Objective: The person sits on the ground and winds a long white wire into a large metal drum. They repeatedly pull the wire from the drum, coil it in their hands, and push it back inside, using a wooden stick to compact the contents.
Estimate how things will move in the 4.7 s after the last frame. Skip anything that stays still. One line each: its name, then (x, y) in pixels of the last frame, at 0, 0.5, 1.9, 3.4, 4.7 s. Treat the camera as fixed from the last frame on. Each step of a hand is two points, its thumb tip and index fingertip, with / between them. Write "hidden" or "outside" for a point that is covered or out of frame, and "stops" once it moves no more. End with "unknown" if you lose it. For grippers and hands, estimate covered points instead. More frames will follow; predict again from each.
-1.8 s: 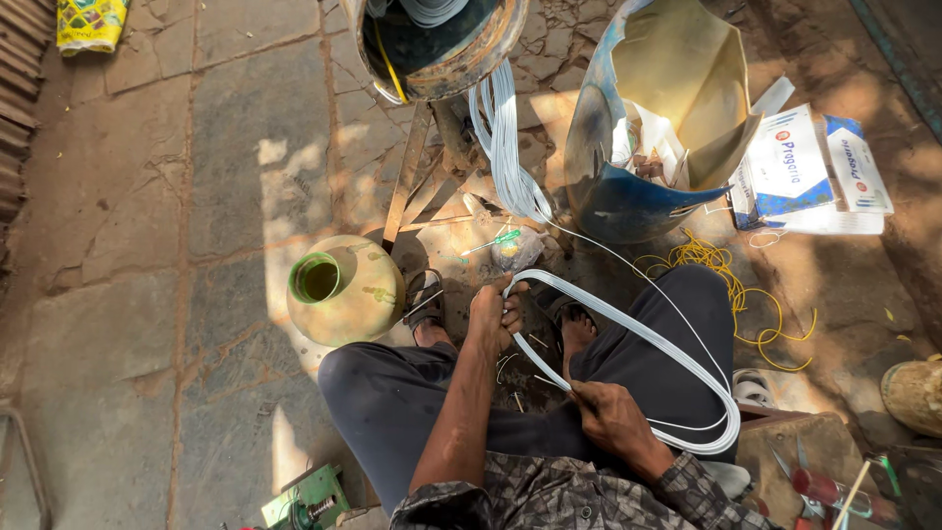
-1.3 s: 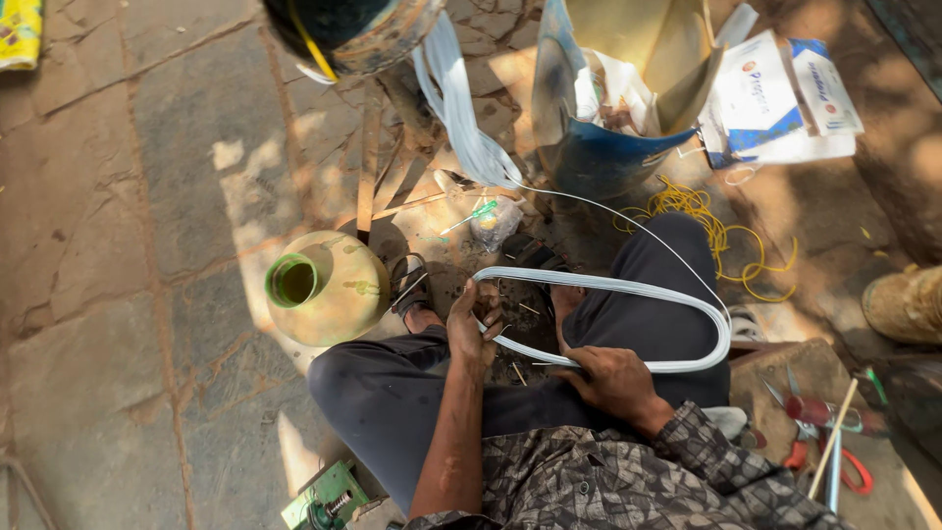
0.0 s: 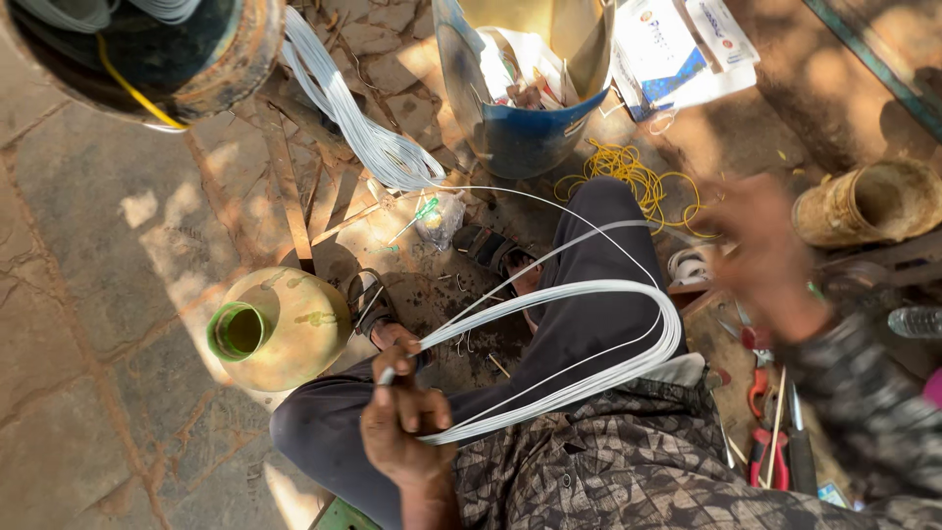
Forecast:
white wire coil: (537, 299) (452, 356) (547, 245) (476, 329) (203, 329)
left hand: (381, 392)/(419, 421) (351, 503)/(360, 495) (429, 310)/(467, 312) (394, 385)/(409, 409) (199, 457)/(204, 440)
right hand: (717, 244)/(698, 220) (595, 423)/(527, 319) (564, 328)/(552, 305) (560, 345)/(517, 295) (274, 338)/(276, 314)

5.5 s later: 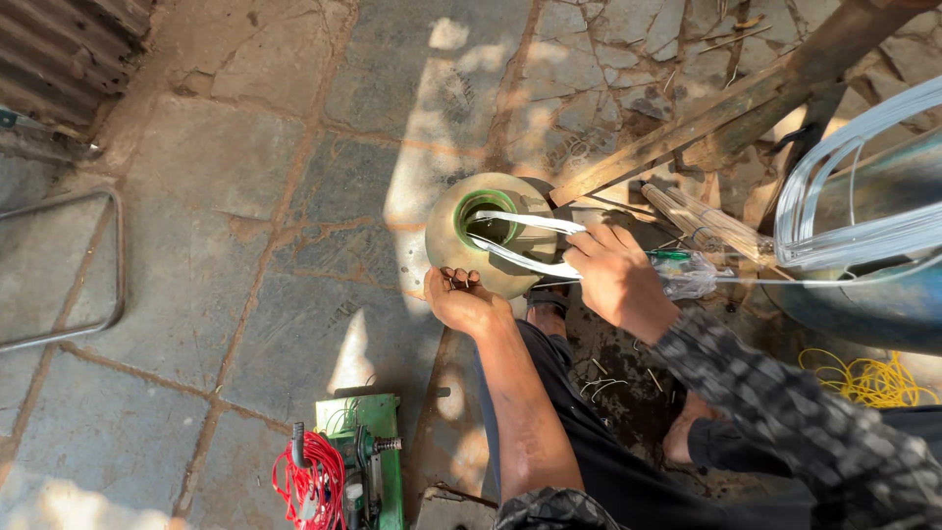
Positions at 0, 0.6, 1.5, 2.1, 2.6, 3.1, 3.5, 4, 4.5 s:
white wire coil: (545, 224) (599, 285) outside outside outside outside outside outside outside
left hand: (433, 274)/(441, 272) (485, 264)/(494, 251) outside outside outside outside outside unknown
right hand: (585, 273)/(572, 259) (673, 359)/(662, 352) (835, 528)/(863, 514) outside outside outside outside outside outside

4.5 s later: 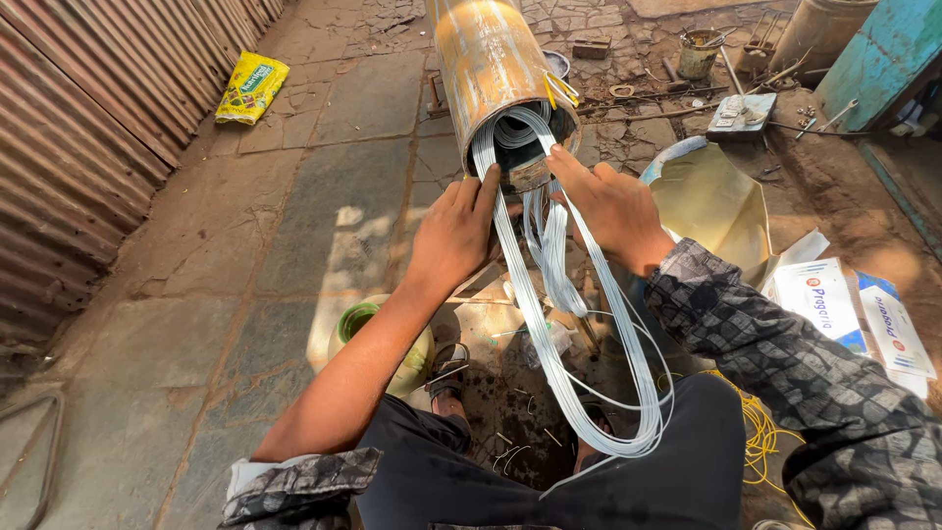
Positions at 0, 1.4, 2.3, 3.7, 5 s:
white wire coil: (574, 287) (566, 293) (559, 312) (546, 224) (537, 235)
rusty orange metal cylinder: (497, 74) (497, 74) (497, 74) (501, 44) (492, 98)
left hand: (495, 221)/(492, 165) (495, 176)/(492, 155) (499, 207)/(496, 180) (483, 58)/(511, 66) (496, 246)/(505, 205)
right hand: (559, 203)/(548, 159) (533, 141)/(547, 133) (514, 156)/(506, 128) (480, 167)/(479, 167) (563, 224)/(560, 191)

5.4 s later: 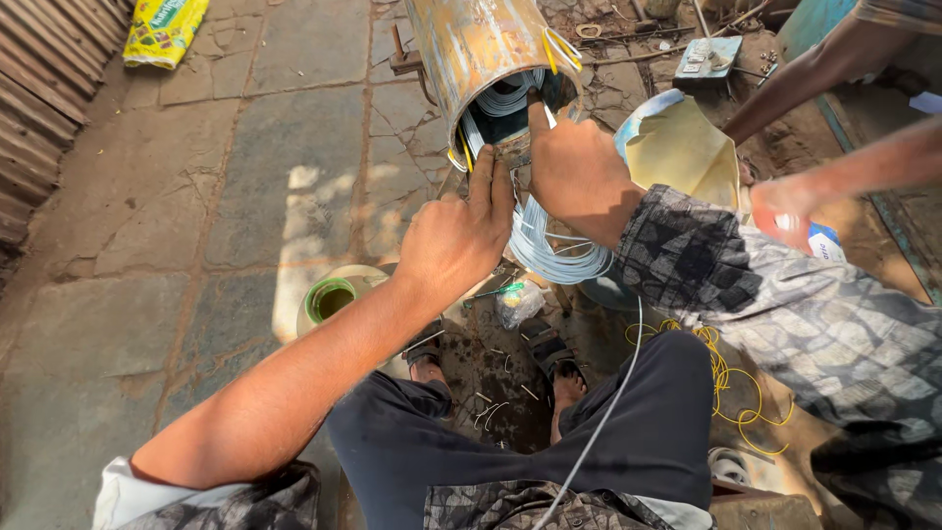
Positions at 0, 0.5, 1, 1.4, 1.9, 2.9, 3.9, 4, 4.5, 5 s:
white wire coil: (537, 221) (512, 227) (485, 135) (492, 126) (517, 92) hidden (501, 114) stops
left hand: (486, 218)/(491, 167) (480, 178)/(473, 174) (474, 202)/(468, 169) (469, 180)/(482, 141) (551, 7)/(530, 29) (530, 9)/(550, 33) (578, 364)/(597, 354) (585, 361)/(599, 351) (509, 282)/(521, 302) (469, 150)/(481, 180)
right hand: (543, 153)/(545, 125) (519, 165)/(519, 158) (513, 150)/(521, 153) (496, 132)/(521, 138) (496, 164)/(509, 155) (466, 119)/(474, 121) (549, 230)/(501, 226) (567, 189)/(512, 199) (560, 240)/(534, 236) (572, 257)/(548, 248)

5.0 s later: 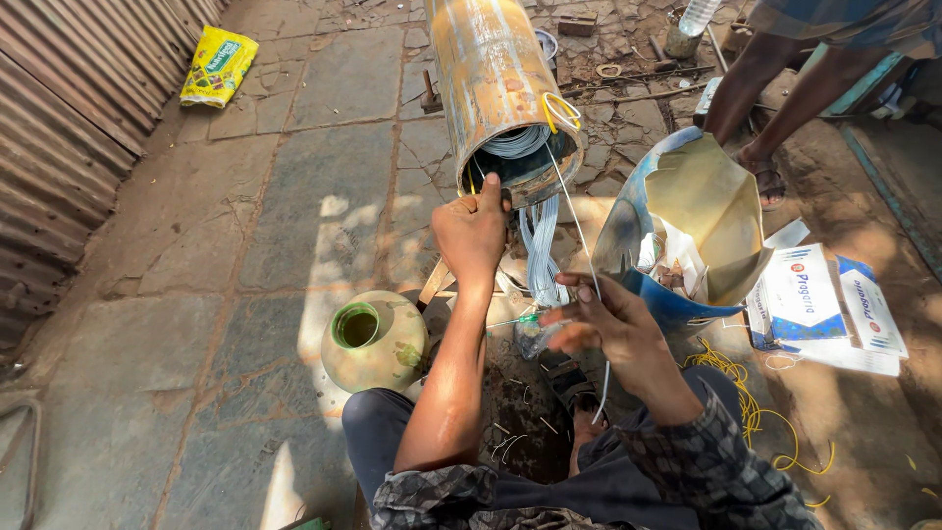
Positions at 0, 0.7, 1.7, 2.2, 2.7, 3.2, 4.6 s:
white wire coil: (515, 143) (502, 159) hidden hidden hidden hidden hidden
rusty orange metal cylinder: (497, 85) (483, 102) (479, 41) (464, 59) (496, 86) stops
long white plastic strip: hidden hidden outside outside (558, 234) (501, 177) (468, 188)
left hand: (486, 183)/(498, 211) (457, 196)/(432, 173) (419, 73)/(363, 21) (551, 63)/(575, 81) (459, 186)/(486, 215) (499, 165)/(534, 177) (478, 219)/(462, 208)
right hand: (587, 288)/(563, 278) (607, 457)/(589, 412) (669, 444)/(673, 424) (706, 277)/(704, 251) (545, 183)/(535, 150) (518, 170)/(526, 166) (479, 156)/(487, 151)

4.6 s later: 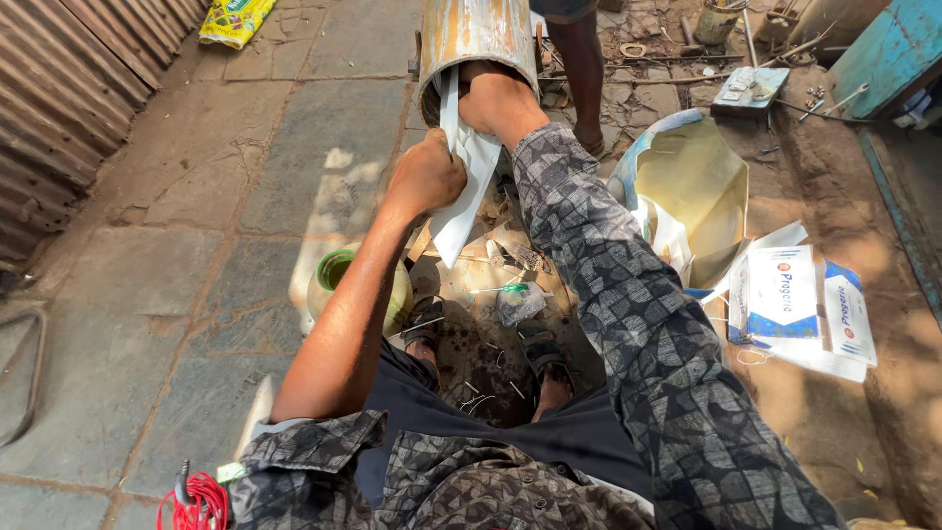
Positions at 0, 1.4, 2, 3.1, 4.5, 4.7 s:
long white plastic strip: (450, 130) (464, 112) (430, 280) (248, 313) (308, 278) (308, 278)
long white plastic strip: (465, 199) (465, 199) (465, 199) (465, 199) (498, 210) (504, 196)
left hand: (452, 158)/(441, 148) (464, 148)/(462, 150) (384, 469)/(383, 455) (219, 344)/(239, 339) (508, 130)/(512, 126) (515, 125)/(512, 123)
right hand: (466, 100)/(477, 98) (478, 100)/(488, 98) (470, 102)/(479, 95) (557, 219)/(572, 191) (522, 203)/(511, 232) (531, 211)/(527, 229)

